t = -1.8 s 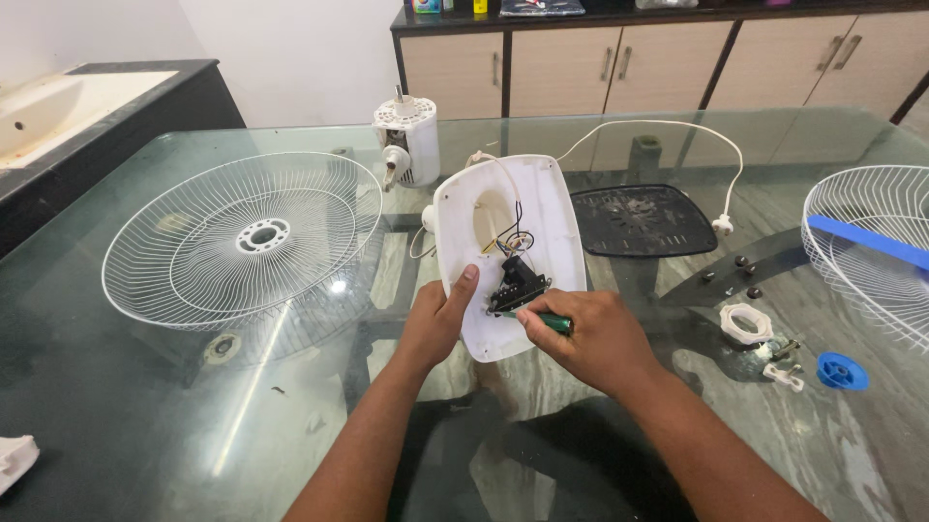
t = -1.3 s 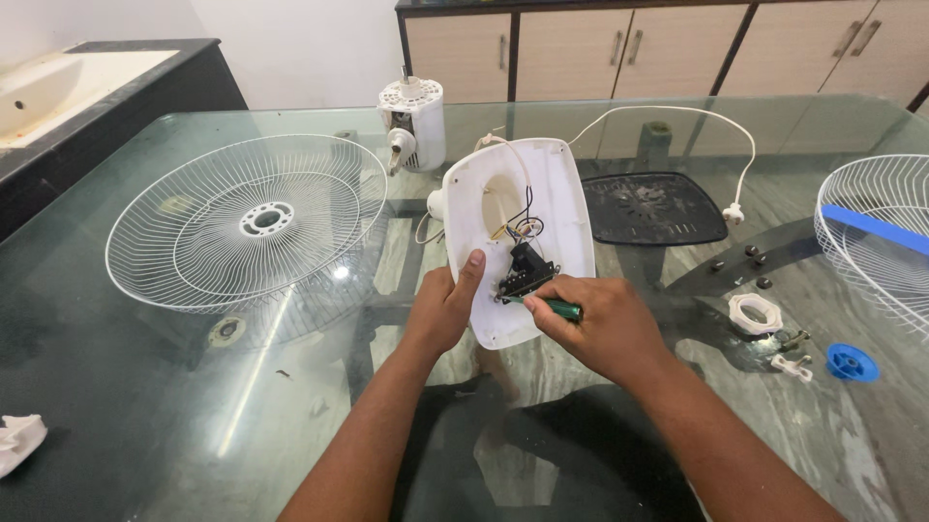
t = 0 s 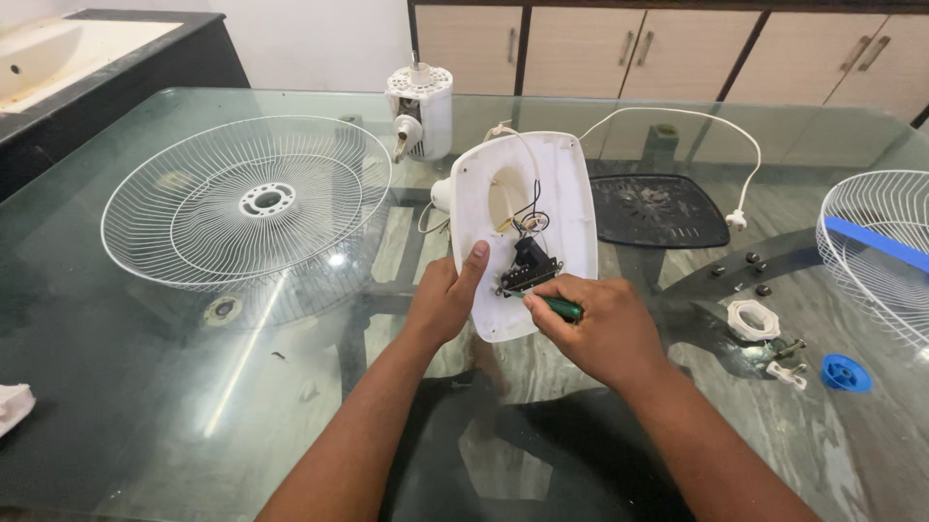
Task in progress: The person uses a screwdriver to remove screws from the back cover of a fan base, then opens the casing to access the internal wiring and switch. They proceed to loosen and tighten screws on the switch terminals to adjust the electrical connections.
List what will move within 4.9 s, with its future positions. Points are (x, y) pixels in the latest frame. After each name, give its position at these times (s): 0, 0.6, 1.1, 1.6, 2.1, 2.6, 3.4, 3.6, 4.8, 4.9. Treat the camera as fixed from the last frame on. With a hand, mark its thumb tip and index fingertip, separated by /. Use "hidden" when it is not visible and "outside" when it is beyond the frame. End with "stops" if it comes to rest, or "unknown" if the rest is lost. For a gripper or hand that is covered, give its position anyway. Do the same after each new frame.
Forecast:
left hand: (482, 243)/(482, 283) (480, 245)/(480, 285) (484, 249)/(488, 279) (481, 291)/(484, 283) stops

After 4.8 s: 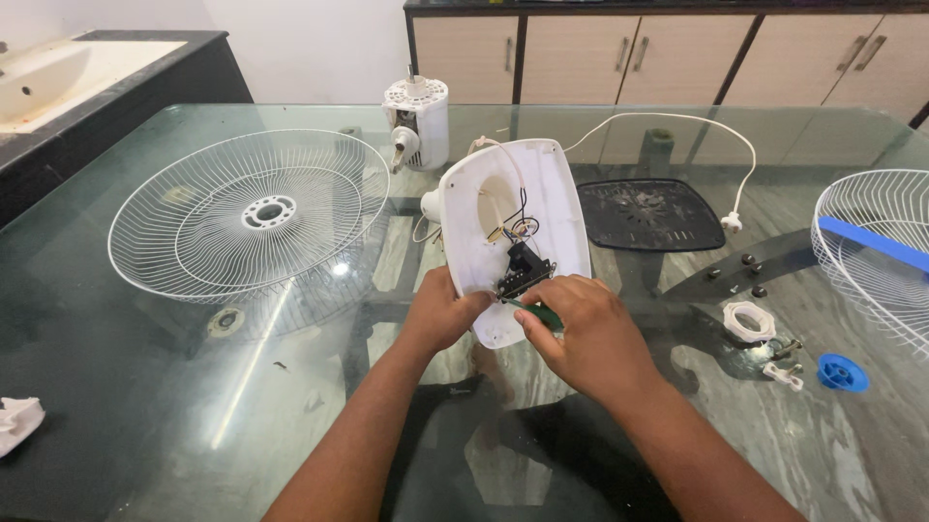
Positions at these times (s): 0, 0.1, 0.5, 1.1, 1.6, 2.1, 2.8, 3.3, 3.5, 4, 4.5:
green-handled screwdriver: (536, 310) (539, 311) (541, 310) (531, 312) (532, 315) (544, 313) (547, 314) (563, 304) (566, 301) (618, 269) (547, 305)
right hand: (518, 318)/(529, 303) (516, 312)/(535, 302) (522, 309)/(542, 309) (506, 317)/(521, 301) (523, 323)/(541, 316) (525, 304)/(544, 313) (520, 309)/(524, 305) (540, 295)/(539, 290) (541, 290)/(540, 286) (583, 256)/(597, 279) (531, 320)/(551, 314)

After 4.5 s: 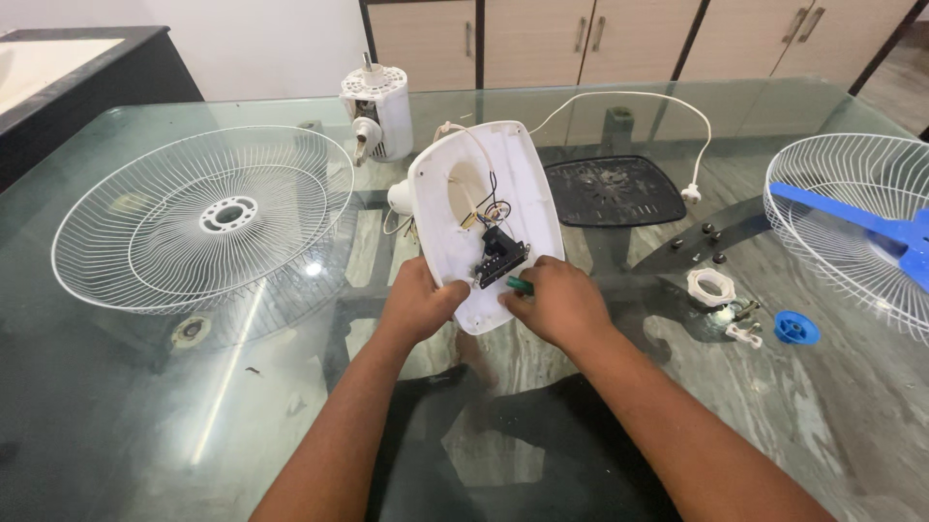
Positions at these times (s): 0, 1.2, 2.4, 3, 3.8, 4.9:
green-handled screwdriver: (520, 286) (673, 220) (726, 226) (736, 214) (577, 254) (570, 256)
left hand: (459, 287)/(465, 277) (465, 283)/(464, 267) (447, 251)/(416, 200) (448, 244)/(469, 231) (496, 268)/(493, 232) (496, 274)/(486, 225)
right hand: (505, 302)/(524, 294) (647, 234)/(647, 218) (712, 254)/(714, 246) (720, 235)/(720, 233) (565, 262)/(565, 245) (553, 262)/(552, 245)

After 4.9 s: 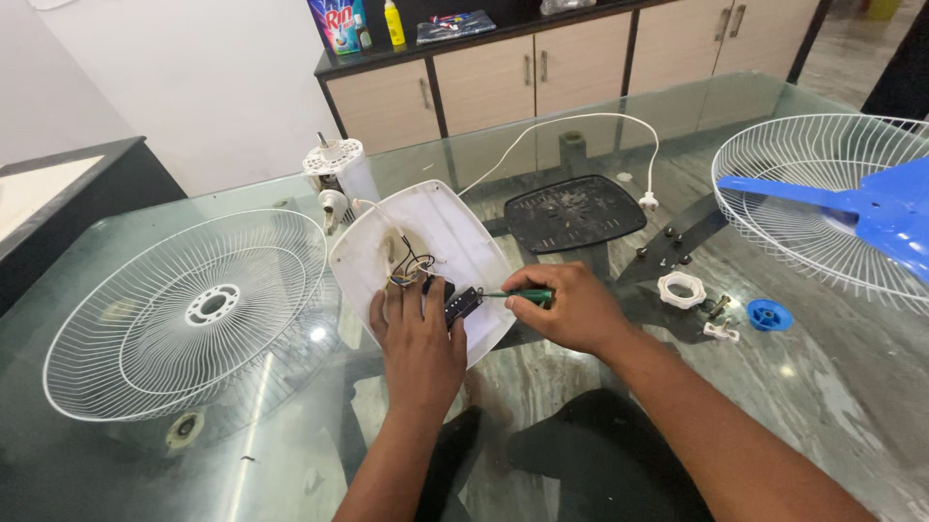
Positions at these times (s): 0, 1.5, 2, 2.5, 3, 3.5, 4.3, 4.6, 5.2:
green-handled screwdriver: (525, 294) (522, 298) (521, 301) (515, 307) (510, 304) (516, 306) (518, 312) (515, 310) (509, 309)
right hand: (510, 304)/(507, 286) (510, 307)/(502, 291) (506, 304)/(504, 293) (490, 306)/(508, 303) (496, 313)/(508, 300) (498, 310)/(516, 302) (492, 305)/(526, 317) (494, 309)/(517, 319) (491, 316)/(503, 306)

